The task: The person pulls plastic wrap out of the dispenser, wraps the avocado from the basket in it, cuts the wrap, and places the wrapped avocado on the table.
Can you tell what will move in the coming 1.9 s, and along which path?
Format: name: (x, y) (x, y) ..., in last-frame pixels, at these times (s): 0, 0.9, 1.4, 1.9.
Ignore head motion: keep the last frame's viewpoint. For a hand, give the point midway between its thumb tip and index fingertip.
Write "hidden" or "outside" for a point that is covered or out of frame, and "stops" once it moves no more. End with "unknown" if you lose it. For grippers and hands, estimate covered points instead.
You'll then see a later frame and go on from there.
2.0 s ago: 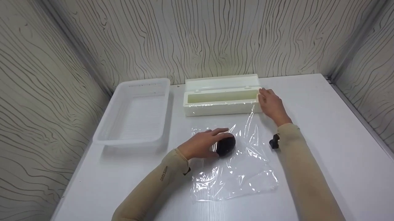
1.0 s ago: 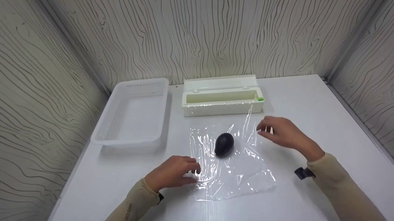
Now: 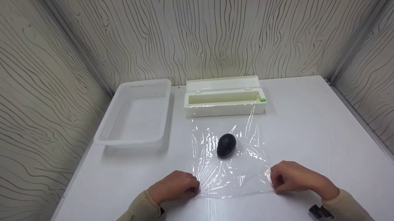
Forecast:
clear plastic wrap sheet: (231, 160) (231, 152) (230, 141) (229, 136)
left hand: (199, 197) (195, 184) (194, 159) (195, 140)
right hand: (282, 196) (284, 188) (277, 158) (270, 140)

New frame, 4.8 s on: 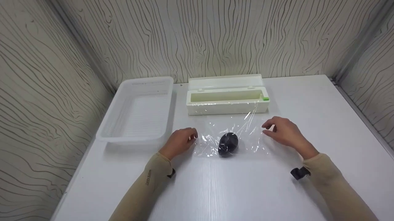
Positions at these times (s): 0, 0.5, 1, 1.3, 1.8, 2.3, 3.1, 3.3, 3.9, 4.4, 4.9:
dark avocado: (228, 144) (228, 144) (228, 144) (228, 143) (227, 143) (228, 142) (227, 140) (227, 138) (227, 136) (226, 135) (226, 132)
clear plastic wrap sheet: (230, 135) (227, 134) (226, 134) (226, 132) (227, 129) (228, 129) (228, 127) (227, 126) (228, 124) stops
left hand: (200, 144) (200, 143) (199, 142) (198, 140) (225, 150) (229, 149) (228, 145) (228, 145) (227, 142) stops
right hand: (268, 136) (237, 147) (234, 148) (234, 148) (234, 147) (234, 147) (234, 145) (233, 144) (233, 141) stops

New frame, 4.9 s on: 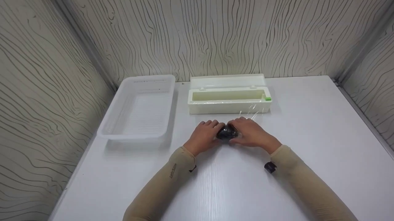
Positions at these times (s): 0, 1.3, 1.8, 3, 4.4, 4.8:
left hand: (228, 138) (228, 134) (230, 134) (231, 132) (227, 131) (226, 129)
right hand: (234, 139) (233, 133) (233, 132) (238, 131) (233, 133) (233, 132)

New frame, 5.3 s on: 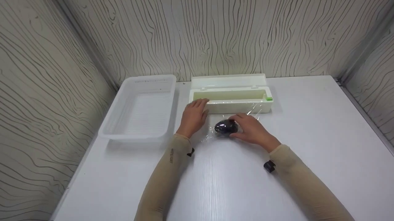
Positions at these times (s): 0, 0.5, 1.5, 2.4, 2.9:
dark avocado: (226, 127) (226, 128) (231, 134) (230, 135) (229, 138)
clear plastic wrap sheet: (226, 120) (225, 120) (226, 127) (228, 127) (229, 129)
white plastic wrap dispenser: (230, 98) (230, 98) (235, 104) stops
left hand: (213, 110) (198, 97) (201, 104) stops
right hand: (234, 133) (233, 133) (239, 140) (238, 140) (260, 115)

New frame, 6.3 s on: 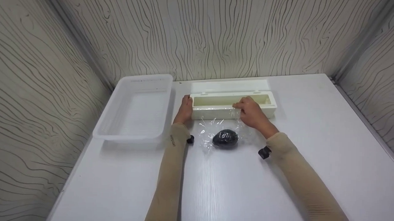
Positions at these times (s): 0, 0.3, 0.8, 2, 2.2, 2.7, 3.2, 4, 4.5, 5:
clear plastic wrap sheet: (222, 130) (222, 130) (222, 130) (222, 130) (222, 130) (222, 130) (222, 130) (222, 130) (207, 131) (205, 131)
right hand: (243, 113) (235, 114) (222, 114) (214, 116) (208, 115) (208, 116) (205, 116) (205, 117) (202, 122) (197, 122)

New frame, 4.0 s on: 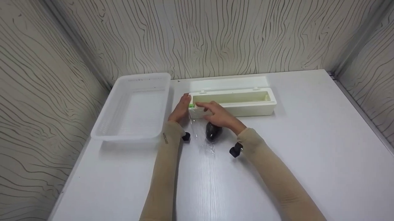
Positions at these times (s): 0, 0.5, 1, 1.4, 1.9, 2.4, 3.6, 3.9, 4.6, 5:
dark avocado: (214, 131) (214, 131) (214, 131) (214, 131) (214, 131) (212, 131) (226, 131) (229, 131) stops
clear plastic wrap sheet: (206, 132) (204, 130) (203, 131) (204, 131) (205, 132) (206, 132) (220, 127) (224, 128) (225, 127) (227, 126)
left hand: (196, 100) (196, 99) (196, 99) (197, 99) (196, 100) (195, 100) (194, 99) (196, 99) (214, 109) (228, 135)
right hand: (204, 115) (201, 120) (196, 120) (195, 123) (203, 124) (211, 133) (229, 133) (233, 132) (237, 132) (237, 132)

